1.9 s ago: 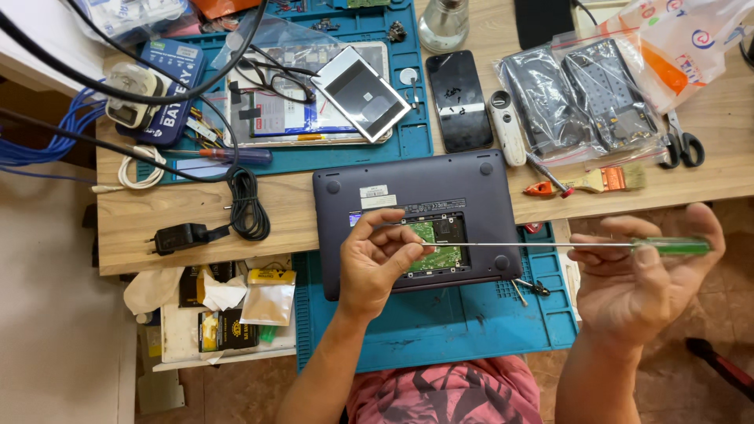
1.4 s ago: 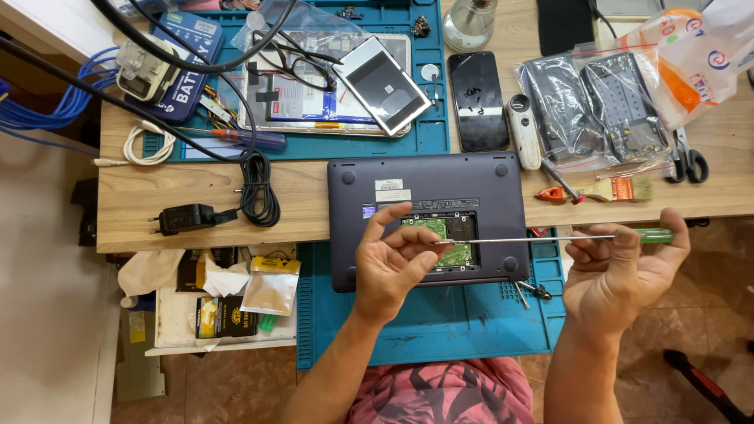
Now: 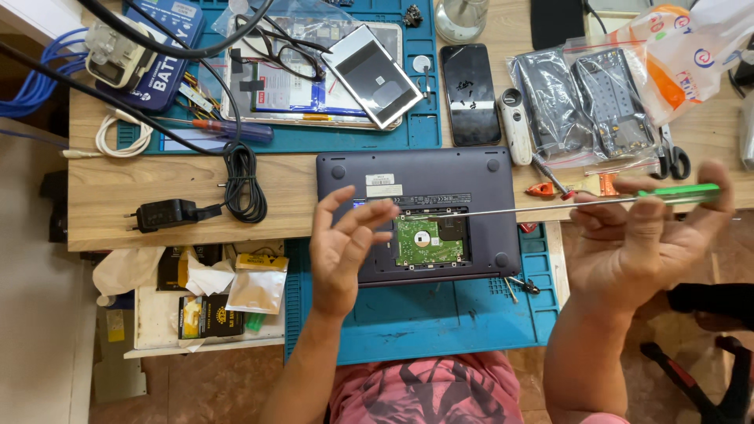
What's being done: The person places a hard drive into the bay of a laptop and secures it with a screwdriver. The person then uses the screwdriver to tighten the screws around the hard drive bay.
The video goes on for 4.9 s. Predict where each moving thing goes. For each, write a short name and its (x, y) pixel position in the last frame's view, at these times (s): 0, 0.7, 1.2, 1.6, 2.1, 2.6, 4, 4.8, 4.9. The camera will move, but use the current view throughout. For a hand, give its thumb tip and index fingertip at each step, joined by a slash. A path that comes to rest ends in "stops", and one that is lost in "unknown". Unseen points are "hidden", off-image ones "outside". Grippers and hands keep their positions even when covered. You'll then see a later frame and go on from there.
green-handled long screwdriver: (589, 204) (555, 185) (535, 184) (476, 185) (475, 188) (478, 191) (486, 195) (501, 195) (516, 190)
left hand: (364, 230)/(355, 191) (391, 241)/(378, 203) stops
right hand: (656, 198)/(703, 169) (572, 174)/(658, 149) (553, 169)/(627, 149) (491, 198)/(538, 139) (510, 192)/(527, 139) (522, 190)/(527, 144) (504, 196)/(534, 169) (514, 198)/(543, 171) (528, 194)/(566, 165)

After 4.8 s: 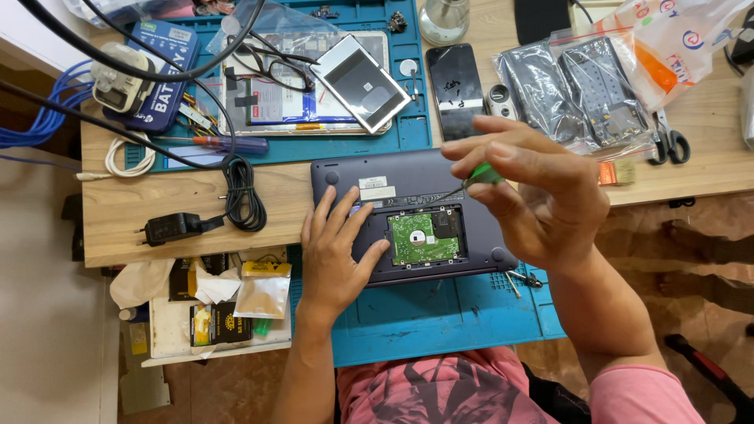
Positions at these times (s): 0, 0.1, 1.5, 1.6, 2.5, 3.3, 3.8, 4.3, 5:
green-handled long screwdriver: (467, 185) (482, 180) (647, 252) (649, 253) (645, 258) (634, 260) (632, 262) (629, 263) (636, 267)
left hand: (386, 242)/(373, 206) (386, 242)/(373, 207) (487, 115)/(470, 76) (484, 115)/(466, 62) (469, 83)/(465, 84) (460, 106)/(465, 101) (465, 103)/(467, 102) (468, 104)/(476, 101) (486, 82)/(482, 91)
right hand: (481, 187)/(500, 160) (496, 183)/(524, 152) (714, 244)/outside (713, 247)/outside (712, 248)/outside (699, 249)/(741, 231) (699, 253)/(739, 235) (693, 253)/(734, 235) (709, 254)/(748, 238)

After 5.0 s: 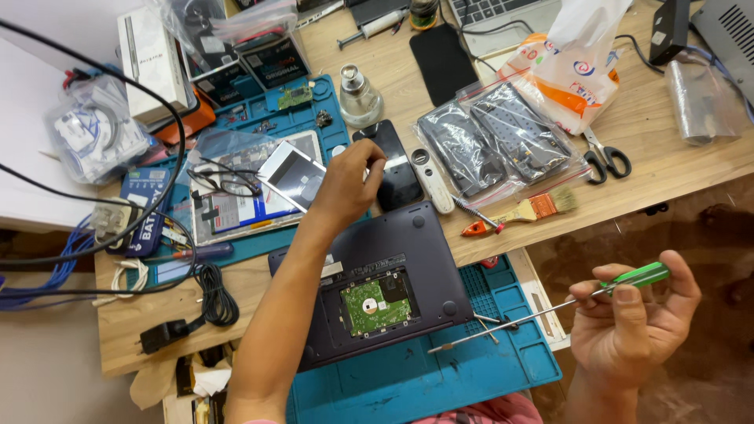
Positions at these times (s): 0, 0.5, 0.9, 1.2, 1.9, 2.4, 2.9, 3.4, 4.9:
green-handled long screwdriver: (563, 305) (520, 277) (480, 279) (465, 281) (443, 259) (384, 256) (347, 265) (244, 311) (257, 302)
left hand: (381, 161)/(380, 169) (345, 312)/(331, 299) (325, 320)/(311, 309) (319, 318)/(304, 310) (269, 342)/(258, 305) (350, 355)/(306, 299) stops
right hand: (623, 283)/(665, 257) (595, 273)/(640, 251) (541, 270)/(589, 247) (516, 270)/(570, 249) (472, 247)/(535, 212) (401, 241)/(414, 224) (358, 256)/(370, 231) (263, 322)/(250, 278) (279, 293)/(258, 262)

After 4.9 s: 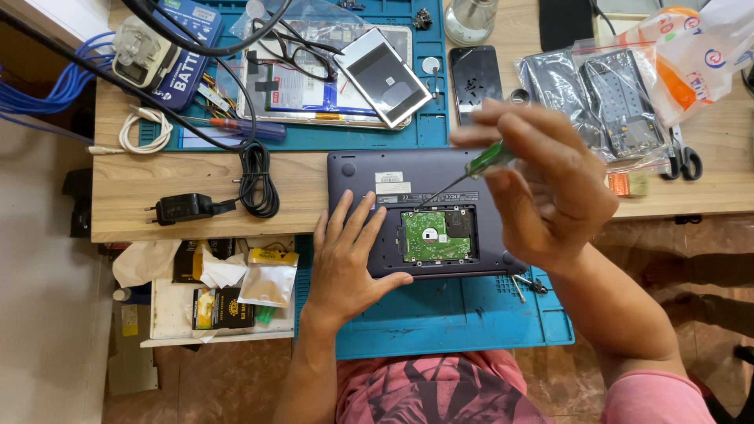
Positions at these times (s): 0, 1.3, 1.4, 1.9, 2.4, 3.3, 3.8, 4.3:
green-handled long screwdriver: (467, 175) (468, 177) (475, 181) (671, 224) (662, 163) (633, 181) (595, 219) (584, 223)
left hand: (412, 279)/(385, 210) (414, 278)/(387, 208) (413, 278)/(387, 207) (411, 279)/(388, 211) (408, 267)/(389, 212) (428, 210)/(421, 177) (431, 209)/(439, 193) (419, 210)/(422, 204)
right hand: (501, 171)/(508, 124) (476, 173)/(498, 134) (491, 170)/(511, 143) outside (698, 178)/outside (700, 192)/(752, 202) (670, 222)/(709, 220) (652, 226)/(689, 226)

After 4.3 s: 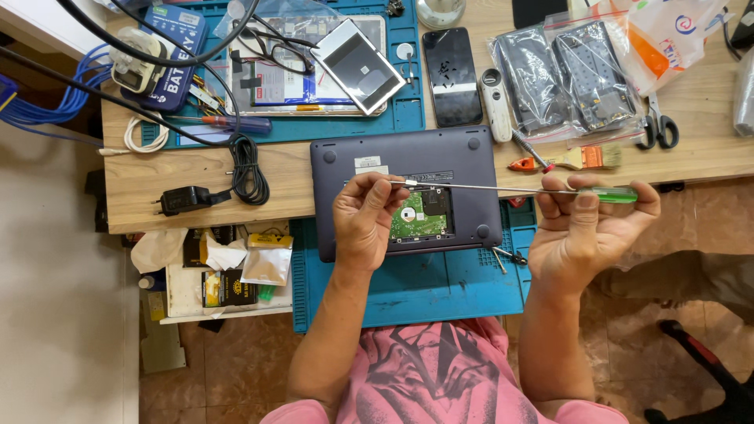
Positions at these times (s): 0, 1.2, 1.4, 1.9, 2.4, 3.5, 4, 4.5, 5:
green-handled long screwdriver: (536, 191) (497, 233) (488, 232) (472, 226) (417, 253) (421, 256) (427, 257) (392, 266) (382, 259)
dark purple laptop: (405, 193) (409, 190) (411, 191) (410, 191) (409, 191) (408, 195) (413, 195) (377, 196) (367, 193)
left hand: (385, 186)/(388, 181) (398, 251)/(401, 245) (402, 248)/(395, 233) (401, 249)/(396, 236) (407, 247)/(399, 238) (408, 250)/(403, 243) (415, 250)/(403, 232) (377, 252)/(373, 259) (367, 248)/(361, 252)
right hand: (591, 189)/(629, 188) (523, 231)/(587, 217) (510, 220)/(567, 213) (491, 221)/(537, 205) (449, 257)/(444, 242) (438, 262)/(459, 260) (438, 275)/(453, 255) (423, 279)/(428, 272) (410, 275)/(413, 262)

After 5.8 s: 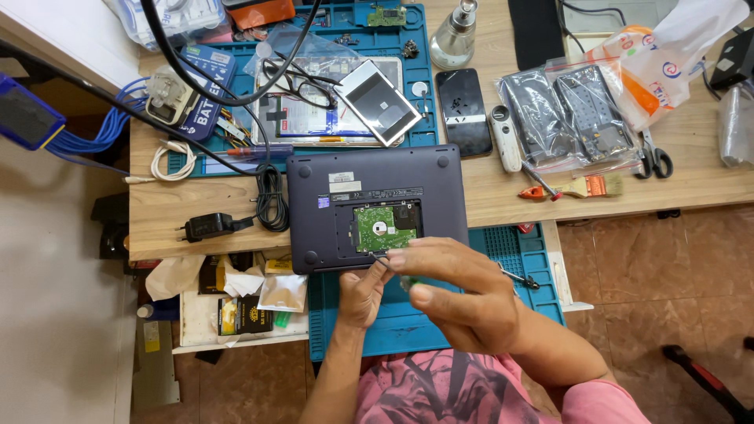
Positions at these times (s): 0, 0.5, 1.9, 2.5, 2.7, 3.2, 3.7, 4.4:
green-handled long screwdriver: (403, 279) (403, 271) (635, 166) (585, 110) (579, 106) (600, 173) (574, 199) (516, 218)
left hand: (384, 262)/(387, 260) (386, 257)/(374, 240) (381, 251)/(380, 261) (378, 267)/(377, 258) (393, 273)/(398, 276) (425, 201)/(423, 178) (414, 216)/(416, 207) (369, 229)/(372, 224)
right hand: (433, 298)/(419, 295) (397, 276)/(405, 272) (693, 177)/outside (621, 112)/(671, 98) (612, 107)/(663, 94) (674, 173)/(731, 166) (647, 197)/(695, 187) (575, 215)/(633, 196)

